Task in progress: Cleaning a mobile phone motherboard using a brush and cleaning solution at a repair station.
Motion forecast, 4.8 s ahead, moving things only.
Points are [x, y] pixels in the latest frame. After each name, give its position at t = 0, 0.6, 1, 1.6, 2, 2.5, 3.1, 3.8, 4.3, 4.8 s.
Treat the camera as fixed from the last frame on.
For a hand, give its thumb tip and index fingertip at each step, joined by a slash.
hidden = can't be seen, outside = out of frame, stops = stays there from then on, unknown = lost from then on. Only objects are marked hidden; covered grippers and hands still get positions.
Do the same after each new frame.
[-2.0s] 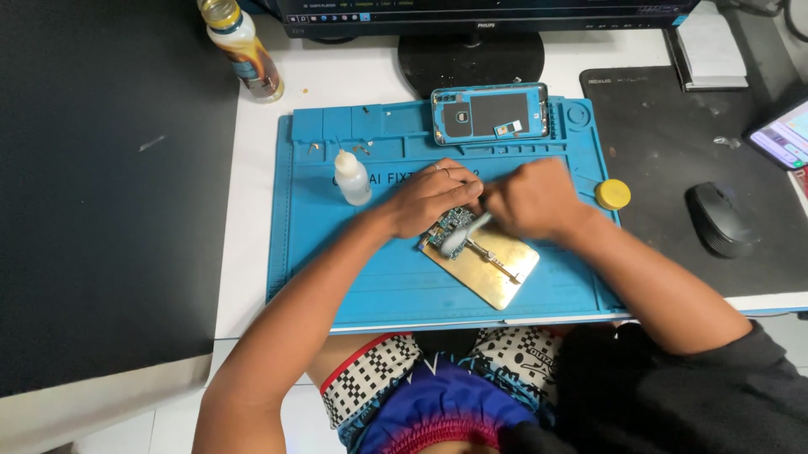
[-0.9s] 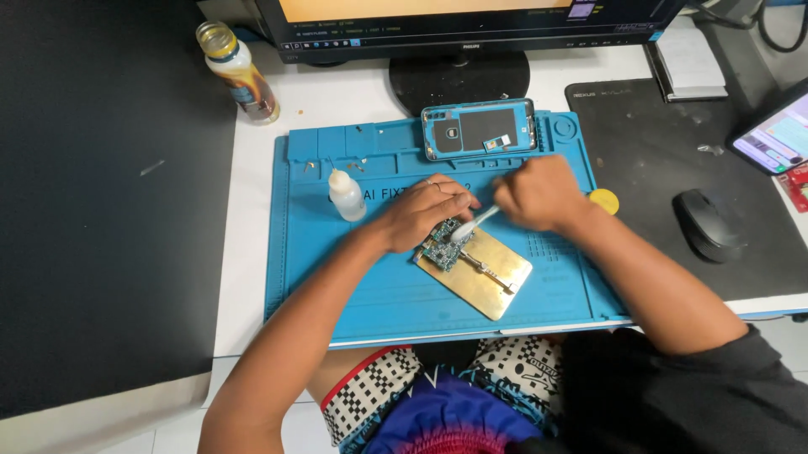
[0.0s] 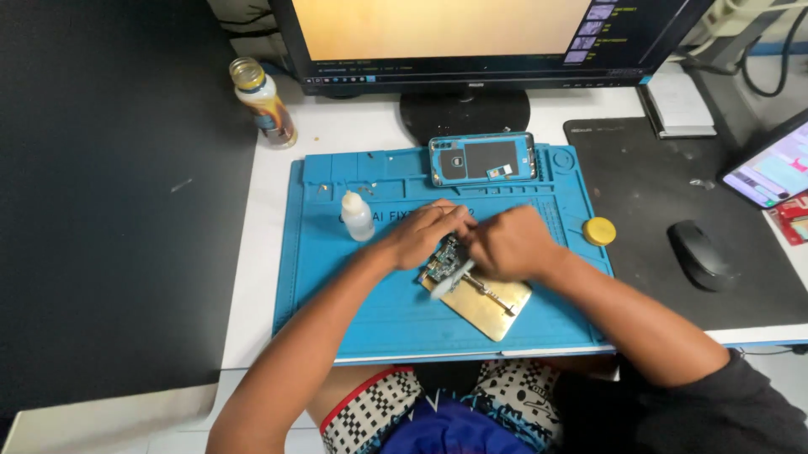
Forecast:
light blue toothbrush: [454, 277] [473, 243] [467, 245] [458, 261] [460, 248] [470, 238] [453, 264] [453, 272] [465, 243] [468, 237]
right hand: [466, 244]/[497, 253] [491, 214]/[523, 230] [486, 218]/[515, 232] [473, 227]/[501, 244] [478, 219]/[509, 236] [491, 208]/[521, 230] [470, 227]/[503, 243] [465, 236]/[498, 253] [482, 216]/[513, 232] [490, 209]/[521, 232]

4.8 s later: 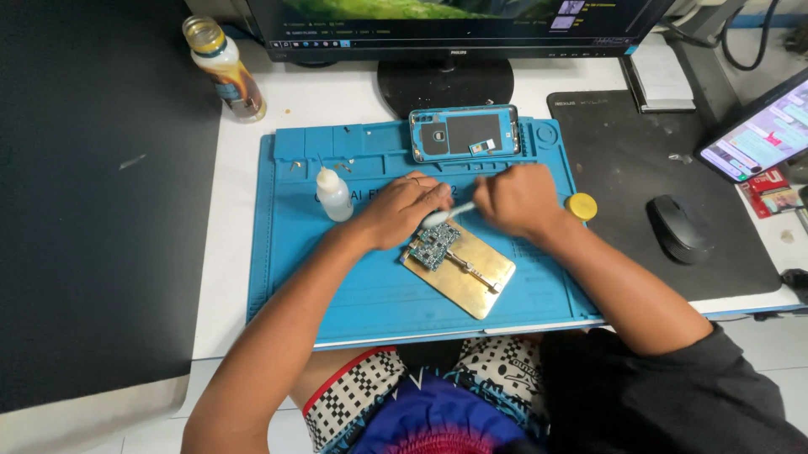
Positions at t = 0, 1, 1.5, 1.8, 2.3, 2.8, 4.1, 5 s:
light blue toothbrush: [452, 213] [445, 240] [464, 213] [442, 254] [457, 229] [465, 217] [465, 220] [456, 232]
right hand: [475, 184]/[506, 207] [458, 204]/[496, 224] [482, 182]/[517, 202] [447, 218]/[487, 234] [468, 199]/[502, 213] [482, 187]/[515, 200] [481, 189]/[514, 204] [467, 201]/[503, 216]

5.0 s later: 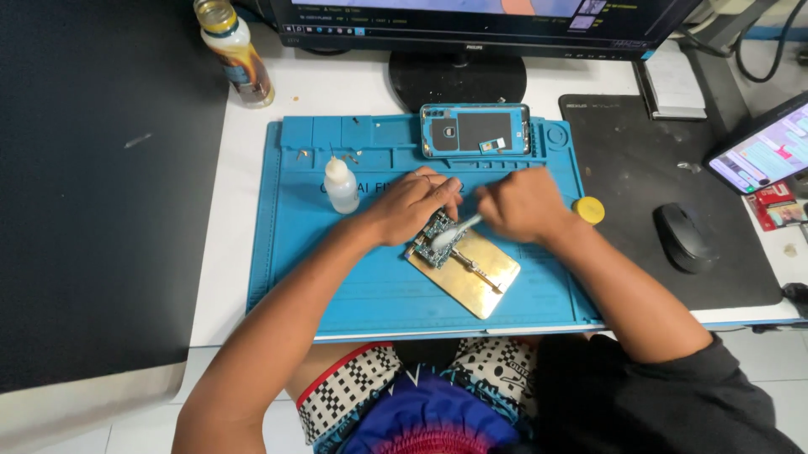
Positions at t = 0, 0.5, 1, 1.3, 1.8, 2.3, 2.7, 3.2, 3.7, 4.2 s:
light blue toothbrush: [460, 228] [443, 258] [448, 246] [452, 250] [457, 248] [470, 224] [468, 226] [467, 226] [451, 251] [466, 222]
right hand: [473, 197]/[508, 215] [454, 223]/[489, 234] [458, 210]/[496, 226] [457, 215]/[499, 228] [460, 213]/[501, 226] [480, 193]/[514, 209] [481, 194]/[516, 209] [478, 195]/[515, 209] [457, 215]/[495, 228] [482, 189]/[518, 207]

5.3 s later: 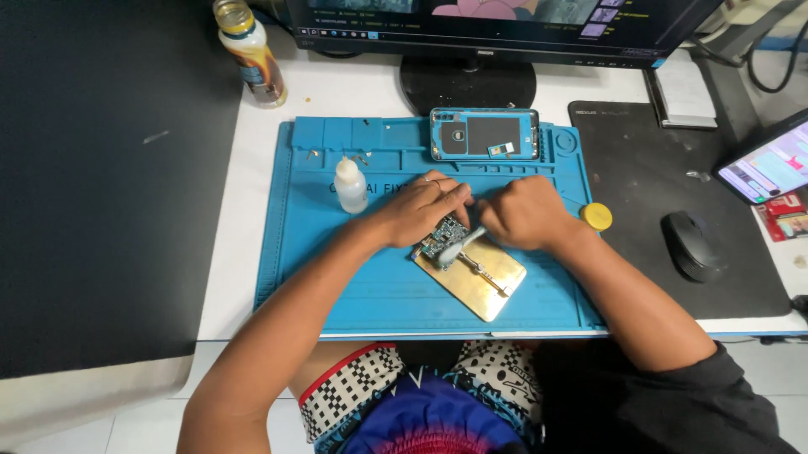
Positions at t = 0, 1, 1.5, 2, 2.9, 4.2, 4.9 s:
light blue toothbrush: [463, 243] [477, 230] [466, 248] [462, 251] [469, 227] [468, 222] [452, 235]
right hand: [476, 211]/[514, 225] [491, 197]/[526, 213] [475, 212]/[513, 226] [470, 215]/[509, 230] [487, 202]/[519, 215] [494, 192]/[523, 212] [471, 205]/[503, 223]

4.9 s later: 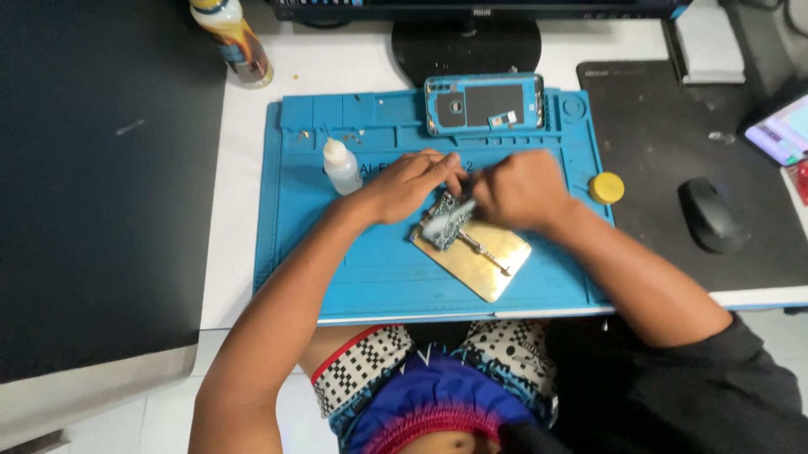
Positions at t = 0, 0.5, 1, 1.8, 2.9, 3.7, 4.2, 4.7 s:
light blue toothbrush: [452, 214] [469, 199] [457, 210] [462, 197] [460, 192] [458, 195] [465, 191] [445, 223]
right hand: [471, 183]/[505, 199] [493, 167]/[528, 186] [479, 179]/[512, 197] [487, 167]/[522, 190] [487, 162]/[515, 185] [483, 164]/[513, 187] [494, 158]/[526, 182] [464, 190]/[500, 206]

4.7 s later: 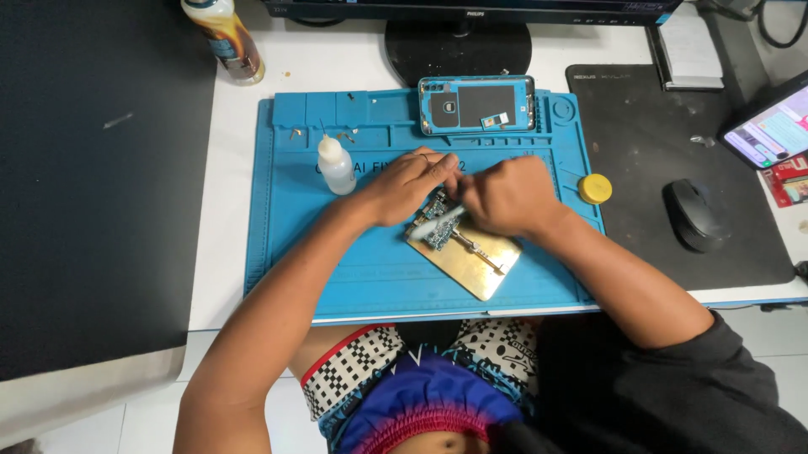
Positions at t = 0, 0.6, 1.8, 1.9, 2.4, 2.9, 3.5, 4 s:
light blue toothbrush: [441, 221] [461, 199] [457, 205] [469, 188] [460, 197] [450, 220] [451, 222] [463, 207]
right hand: [460, 188]/[495, 204] [482, 166]/[520, 187] [476, 174]/[511, 191] [495, 156]/[530, 178] [484, 169]/[520, 185] [465, 186]/[500, 198] [465, 187]/[501, 199] [478, 176]/[513, 189]

